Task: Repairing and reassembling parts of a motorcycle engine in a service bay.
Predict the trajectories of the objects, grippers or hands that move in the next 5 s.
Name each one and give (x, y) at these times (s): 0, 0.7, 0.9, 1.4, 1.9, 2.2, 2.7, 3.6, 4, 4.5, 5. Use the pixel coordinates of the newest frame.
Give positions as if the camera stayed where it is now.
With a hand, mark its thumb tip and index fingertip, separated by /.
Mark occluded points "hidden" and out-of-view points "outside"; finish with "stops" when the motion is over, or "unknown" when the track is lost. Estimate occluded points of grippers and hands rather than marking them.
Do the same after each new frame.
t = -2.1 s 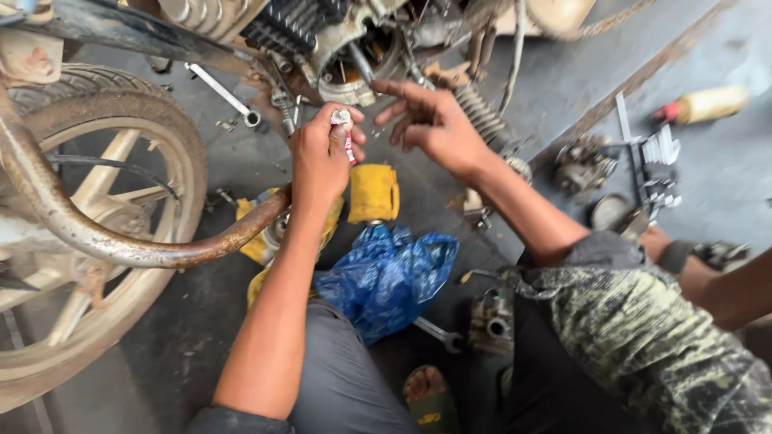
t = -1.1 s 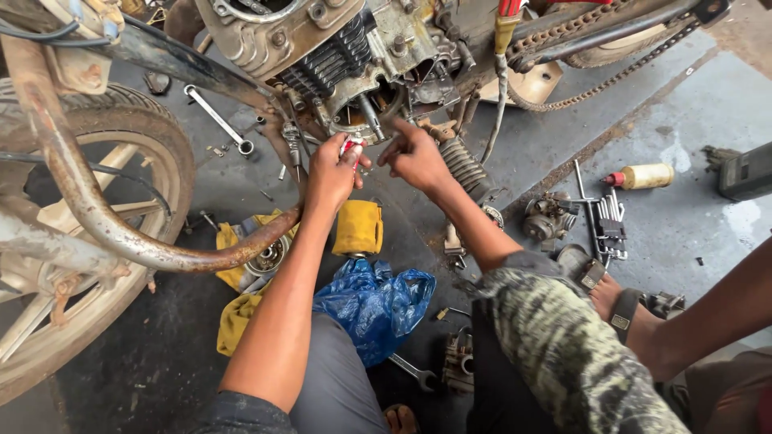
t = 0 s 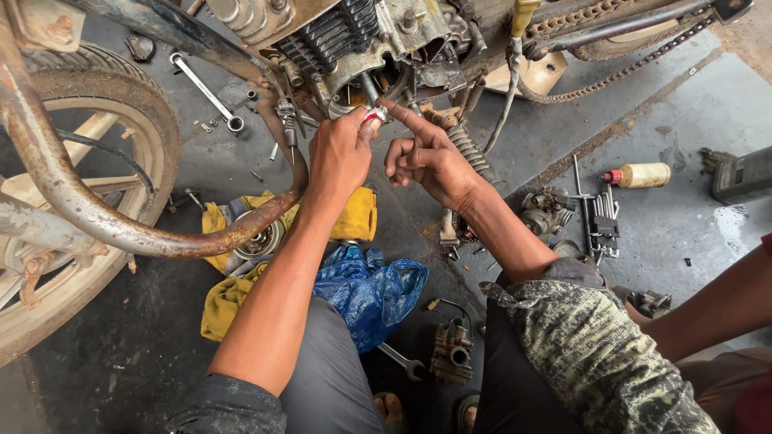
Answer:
small red and white sealant tube: (373, 117) (373, 116) (373, 117) (349, 116) (347, 116) (348, 116) (346, 118) (344, 118) (344, 119) (345, 116) (341, 112)
left hand: (378, 121)/(373, 122) (374, 119)/(373, 115) (374, 120)/(368, 122) (351, 118)/(348, 114) (350, 114)/(349, 123) (351, 115)/(350, 124) (352, 117)/(350, 124) (351, 117)/(349, 128) (349, 120)/(348, 128) (350, 117)/(349, 128) (341, 115)/(341, 119)
right hand: (407, 166)/(381, 105) (405, 164)/(381, 105) (405, 167)/(380, 106) (408, 144)/(397, 90) (387, 130)/(385, 74) (388, 132)/(385, 73) (392, 132)/(383, 77) (415, 101)/(382, 65) (437, 95)/(390, 65) (427, 125)/(418, 74) (414, 131)/(383, 73)

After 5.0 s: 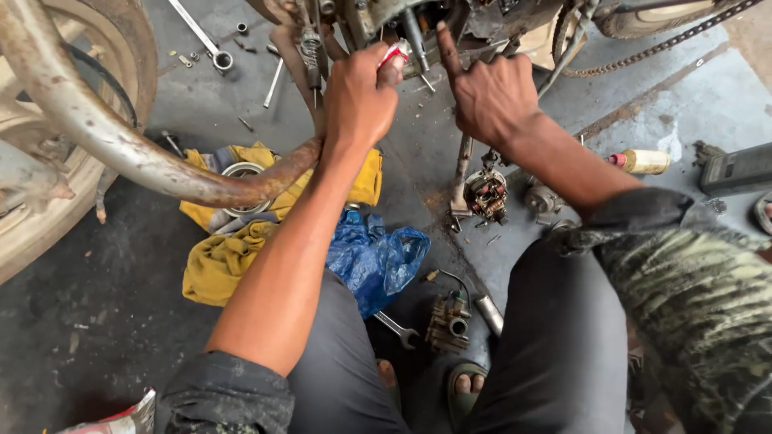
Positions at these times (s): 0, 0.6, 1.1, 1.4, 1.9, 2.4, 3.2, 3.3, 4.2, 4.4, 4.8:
small red and white sealant tube: (396, 54) (391, 56) (383, 53) (381, 50) (371, 51) (372, 53) (374, 59) (370, 64) (355, 67) (345, 55) (347, 42)
left hand: (396, 58)/(393, 64) (396, 59)/(391, 70) (386, 52)/(388, 64) (381, 53)/(384, 65) (377, 43)/(378, 71) (378, 48)/(378, 73) (372, 77)/(386, 67) (377, 77)/(384, 71) (370, 68)/(356, 63) (357, 62)/(348, 73) (357, 47)/(352, 65)
right hand: (469, 88)/(447, 13) (471, 83)/(441, 26) (450, 96)/(425, 27) (412, 116)/(404, 65) (418, 106)/(427, 29) (466, 48)/(442, 11) (433, 60)/outside (421, 66)/outside (351, 130)/(383, 29) (362, 145)/(366, 46) (417, 127)/(388, 63)

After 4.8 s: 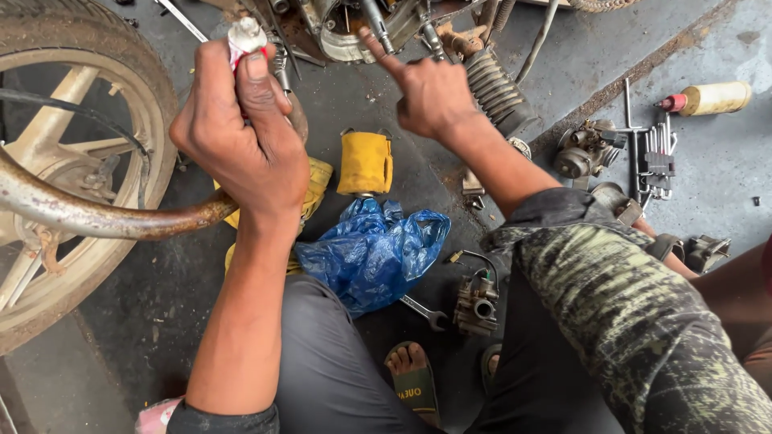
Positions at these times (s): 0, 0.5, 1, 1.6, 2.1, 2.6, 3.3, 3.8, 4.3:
small red and white sealant tube: (247, 43) (251, 35) (249, 37) (266, 54) (272, 48) (272, 44) (278, 66) (261, 76) (290, 65)
left hand: (249, 49)/(271, 64) (252, 40)/(278, 63) (252, 39)/(276, 68) (269, 53)/(289, 73) (273, 56)/(297, 73) (278, 50)/(303, 66) (296, 59)/(317, 64) (277, 53)/(301, 75) (312, 43)/(327, 52)
right hand: (415, 98)/(369, 32) (392, 116)/(370, 30) (404, 21)/outside (429, 78)/outside (429, 90)/(415, 8) (399, 95)/(391, 37) (398, 91)/(381, 35) (401, 93)/(396, 75) (388, 108)/(374, 32)

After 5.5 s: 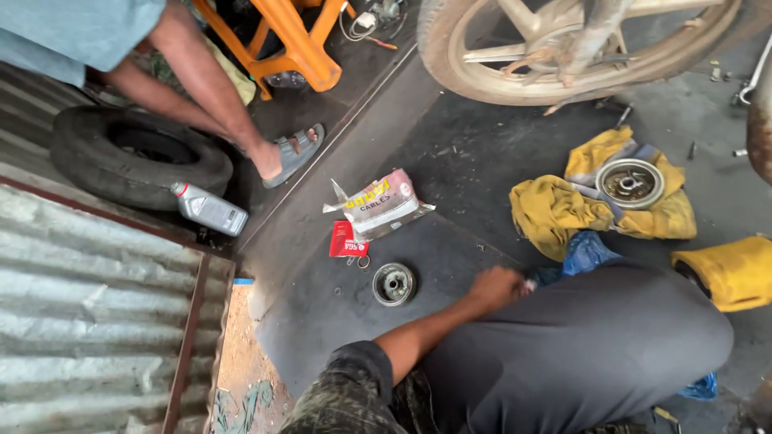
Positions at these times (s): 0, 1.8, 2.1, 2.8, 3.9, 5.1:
blue plastic bag: (587, 254) (587, 254) (587, 254) (587, 254) (590, 276) outside
small metal screw: hidden hidden hidden (366, 165) hidden outside
left hand: (522, 287)/(518, 285) (65, 50)/(56, 42) (172, 74)/(164, 66) (356, 175)/(360, 148) (572, 313)/(574, 309) outside

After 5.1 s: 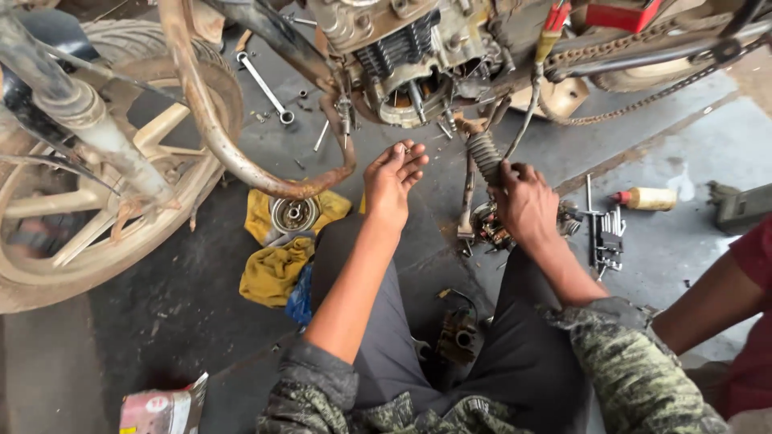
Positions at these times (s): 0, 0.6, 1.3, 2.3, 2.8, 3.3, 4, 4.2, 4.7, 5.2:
small metal screw: (407, 149) (445, 148) (383, 130) (381, 131) (386, 134) (387, 133) (384, 134) (437, 160) (432, 155) (412, 157)
long green-handled screwdriver: hidden hidden hidden hidden hidden hidden (768, 169) (646, 197) (610, 221) (535, 255)
left hand: (399, 149)/(411, 146) (440, 143)/(454, 143) (374, 106)/(379, 105) (368, 114)/(370, 109) (376, 119)/(380, 113) (384, 129)/(390, 126) (387, 132)/(392, 129) (425, 152)/(436, 153) (426, 158)/(436, 156) (405, 159)/(417, 156)
right hand: (492, 189)/(506, 163) (525, 215)/(544, 192) outside outside outside outside (668, 150)/(655, 146) (621, 191)/(614, 181) (584, 209)/(579, 198) (496, 231)/(487, 219)

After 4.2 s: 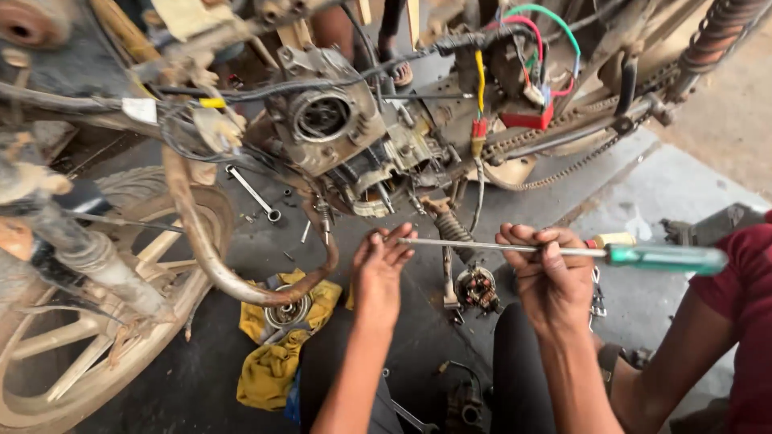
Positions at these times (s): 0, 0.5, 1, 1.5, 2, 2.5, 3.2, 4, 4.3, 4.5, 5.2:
small metal screw: (391, 240) (386, 236) (370, 237) (363, 226) hidden hidden hidden hidden hidden hidden hidden
long green-handled screwdriver: (567, 251) (547, 274) (490, 317) (447, 329) (432, 274) (427, 256) (429, 259) (431, 251) (429, 249) (424, 254) (427, 245)
left hand: (379, 235)/(388, 235) (381, 240)/(389, 236) (365, 240)/(375, 235) (361, 223)/(369, 224) (373, 190)/(384, 185) (374, 169)/(378, 168) (376, 171)/(379, 171) (376, 172)/(379, 170) (378, 173)/(380, 173) (385, 186)/(395, 188) (431, 242)/(430, 245)
right hand: (547, 248)/(539, 240) (523, 266)/(517, 257) (453, 299)/(443, 289) (438, 311)/(423, 295) (440, 304)/(426, 294) (430, 284)/(418, 272) (428, 272)/(412, 266) (430, 273)/(418, 263) (430, 272)/(418, 262) (433, 271)/(419, 263) (439, 299)/(448, 278)

